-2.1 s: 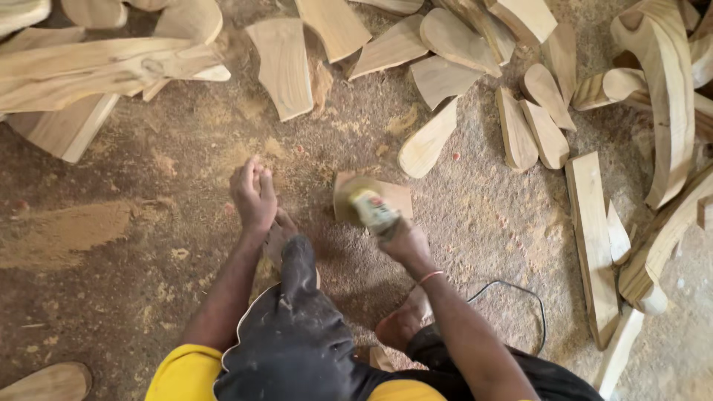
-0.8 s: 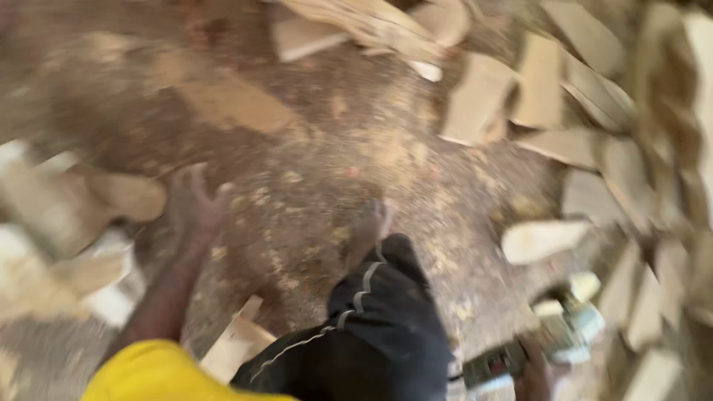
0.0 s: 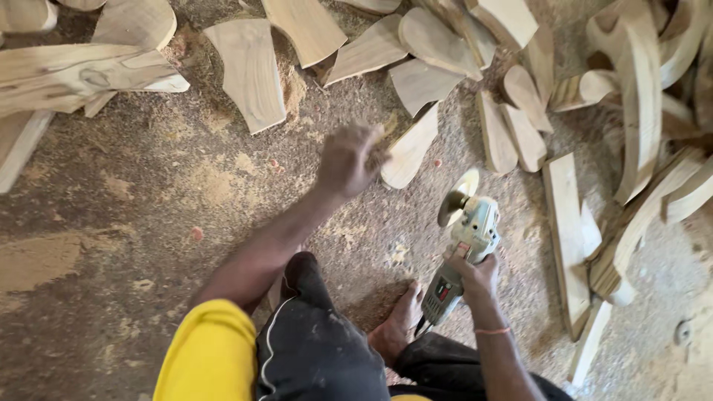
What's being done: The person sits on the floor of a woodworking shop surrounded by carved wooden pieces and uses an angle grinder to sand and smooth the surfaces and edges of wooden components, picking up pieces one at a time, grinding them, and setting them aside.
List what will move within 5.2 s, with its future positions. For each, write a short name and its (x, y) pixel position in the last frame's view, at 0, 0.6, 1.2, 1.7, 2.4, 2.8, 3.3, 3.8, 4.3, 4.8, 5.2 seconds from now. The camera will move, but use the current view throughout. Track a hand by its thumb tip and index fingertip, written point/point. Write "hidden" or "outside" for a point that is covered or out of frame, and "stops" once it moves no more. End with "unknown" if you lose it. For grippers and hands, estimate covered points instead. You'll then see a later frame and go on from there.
grey angle grinder with sanding disc: (462, 252) (473, 250) (451, 249) (419, 237) (417, 237) (385, 215) (377, 208) (394, 198) (378, 206) (396, 193) (386, 204)
pale teardrop-shaped wooden piece: (410, 150) (384, 163) (340, 178) (295, 198) (277, 214) stops
left hand: (397, 155)/(385, 130) (375, 200)/(370, 177) (333, 180)/(330, 181) (301, 198)/(296, 191) (283, 222)/(274, 218) (287, 213)/(281, 215) (290, 210)/(283, 212) (288, 211)/(281, 214) (291, 210)/(286, 213) (290, 208)/(282, 212) (287, 209)/(280, 214)
right hand: (450, 256)/(461, 240) (457, 257)/(466, 245) (435, 257)/(447, 242) (404, 248)/(419, 233) (401, 253)/(412, 234) (371, 234)/(383, 207) (363, 227)/(371, 199) (382, 222)/(398, 188) (365, 228)/(375, 197) (388, 218)/(404, 188) (373, 225)/(385, 194)

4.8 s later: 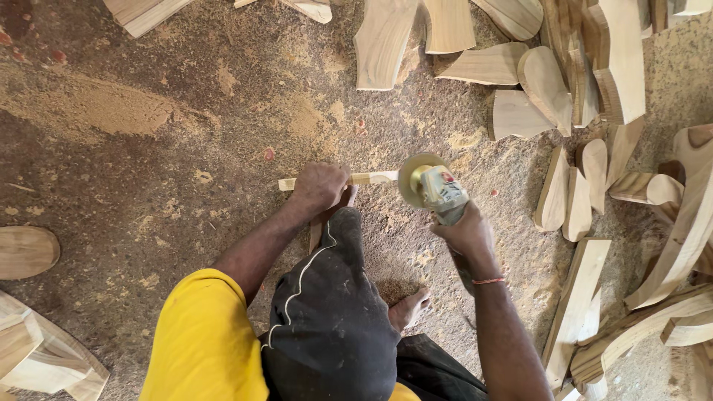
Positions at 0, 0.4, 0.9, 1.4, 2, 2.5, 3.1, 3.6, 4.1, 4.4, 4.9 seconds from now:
grey angle grinder with sanding disc: (448, 212) (437, 217) (431, 214) (456, 209) (474, 259) (454, 253) (445, 236) (472, 227) (447, 239) (437, 231) (469, 227)
pale teardrop-shaped wooden piece: (338, 179) (336, 180) (337, 180) (338, 179) (400, 181) (394, 191) stops
left hand: (346, 181)/(336, 181) (343, 180)/(335, 182) (345, 181)/(337, 181) (345, 182)/(336, 181) (381, 189)/(381, 184) (373, 197)/(382, 190) (369, 202)/(379, 189) (372, 200)/(381, 186) stops
right hand: (433, 230)/(456, 210) (418, 230)/(437, 208) (412, 227)/(430, 207) (441, 224)/(463, 210) (456, 265)/(471, 254) (435, 261)/(455, 246) (427, 251)/(448, 230) (453, 242)/(477, 221) (429, 254)/(452, 236) (421, 249)/(443, 226) (450, 246)/(475, 226)

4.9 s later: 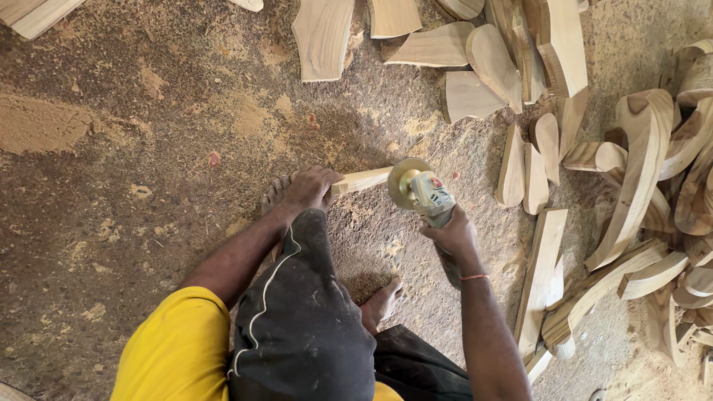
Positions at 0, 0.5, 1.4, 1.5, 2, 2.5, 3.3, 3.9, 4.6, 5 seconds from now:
grey angle grinder with sanding disc: (435, 209) (452, 236) (446, 238) (439, 239) (389, 228) (415, 227) (399, 226) (418, 224) (411, 226) (416, 222)
pale teardrop-shaped wooden piece: (356, 182) (352, 142) (337, 178) (336, 181) (335, 183) (332, 185) stops
left hand: (340, 191)/(345, 178) (329, 180)/(328, 170) (332, 206)/(314, 183) (326, 204)/(314, 184) (300, 203)/(308, 184) (306, 203)/(306, 184) (300, 197)/(303, 185) (299, 201)/(302, 185) (300, 195)/(302, 186) (299, 192)/(301, 187)
right hand: (418, 231)/(440, 208) (434, 242)/(451, 232) (428, 248)/(444, 236) (422, 250)/(438, 235) (383, 254)/(398, 225) (399, 229)/(400, 217) (386, 247)/(397, 220) (404, 227)/(399, 209) (398, 235)/(399, 218) (406, 223)/(395, 208)

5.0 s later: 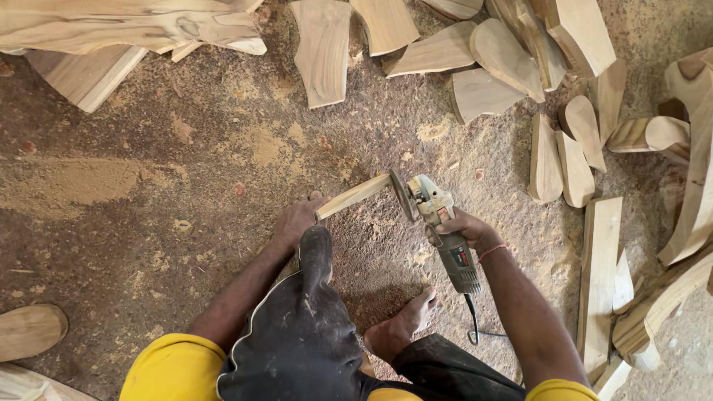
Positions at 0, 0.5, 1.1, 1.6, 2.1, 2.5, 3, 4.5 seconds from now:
grey angle grinder with sanding disc: (442, 226) (410, 237) (467, 267) (430, 266) (407, 221) (391, 244) (388, 232) (430, 250)
pale teardrop-shaped wooden piece: (352, 196) (352, 194) (326, 170) (333, 156) (330, 154) (333, 160) (325, 158) (344, 153)
left hand: (324, 208)/(326, 203) (327, 208)/(329, 200) (360, 181)/(359, 166) (336, 166)/(335, 148) (332, 165)/(334, 154) (335, 170)/(331, 155) (329, 171)/(328, 159) (349, 159)/(347, 153)
right hand: (431, 228)/(420, 214) (402, 263)/(410, 231) (455, 264)/(461, 249) (420, 265)/(424, 251) (390, 232)/(401, 209) (379, 243)/(385, 230) (368, 239)/(381, 218) (420, 251)/(426, 232)

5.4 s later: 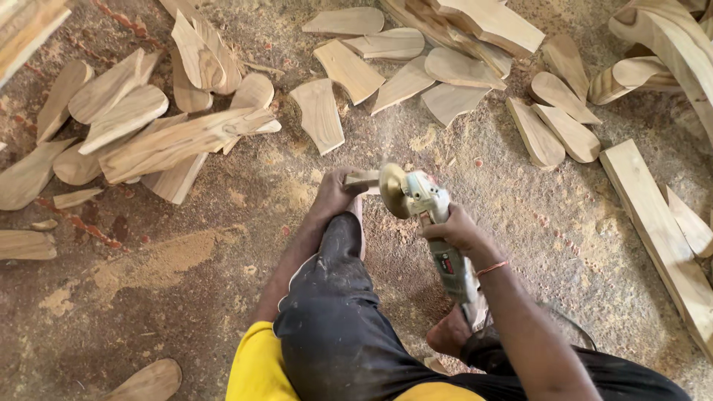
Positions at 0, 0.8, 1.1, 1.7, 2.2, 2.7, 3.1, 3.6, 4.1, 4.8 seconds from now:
grey angle grinder with sanding disc: (437, 226) (424, 235) (424, 226) (426, 231) (421, 230) (470, 236) (445, 223) (445, 229) (439, 229) (454, 229)
pale teardrop-shaped wooden piece: (362, 182) (357, 181) (355, 182) (355, 182) (353, 184) (379, 192) (371, 192) (369, 194) (367, 198) (375, 196)
left hand: (365, 182)/(364, 181) (360, 187)/(359, 180) (359, 189)/(359, 182) (357, 187)/(359, 182) (355, 190)/(356, 183) (373, 201)/(372, 191) (371, 197)/(371, 191) (367, 202)/(366, 196) stops
right hand: (420, 232)/(432, 219) (412, 235)/(414, 227) (412, 233)/(416, 217) (412, 234)/(412, 222) (407, 234)/(411, 223) (457, 237)/(460, 226) (430, 232)/(437, 217) (429, 233)/(439, 219) (424, 237)/(430, 220) (435, 232)/(443, 217)

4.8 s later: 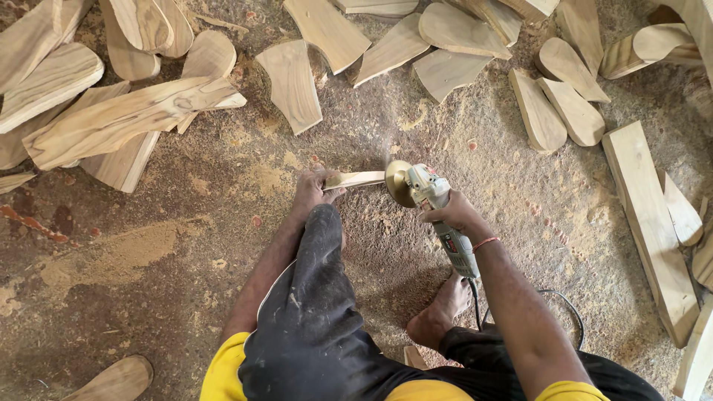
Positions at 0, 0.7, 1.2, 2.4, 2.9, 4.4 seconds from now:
grey angle grinder with sanding disc: (441, 215) (466, 218) (462, 216) (421, 223) (460, 209) hidden
pale teardrop-shaped wooden piece: (358, 179) (362, 181) (361, 182) (359, 185) (364, 181) outside
left hand: (345, 190)/(345, 184) (343, 189)/(343, 181) (346, 197)/(340, 184) (339, 198)/(336, 186) (339, 193)/(336, 181) (281, 311)/(287, 307)
right hand: (421, 219)/(430, 202) (450, 220)/(467, 207) (444, 222)/(455, 211) (407, 236)/(416, 212) (440, 211)/(453, 201) (435, 114)/(437, 88)

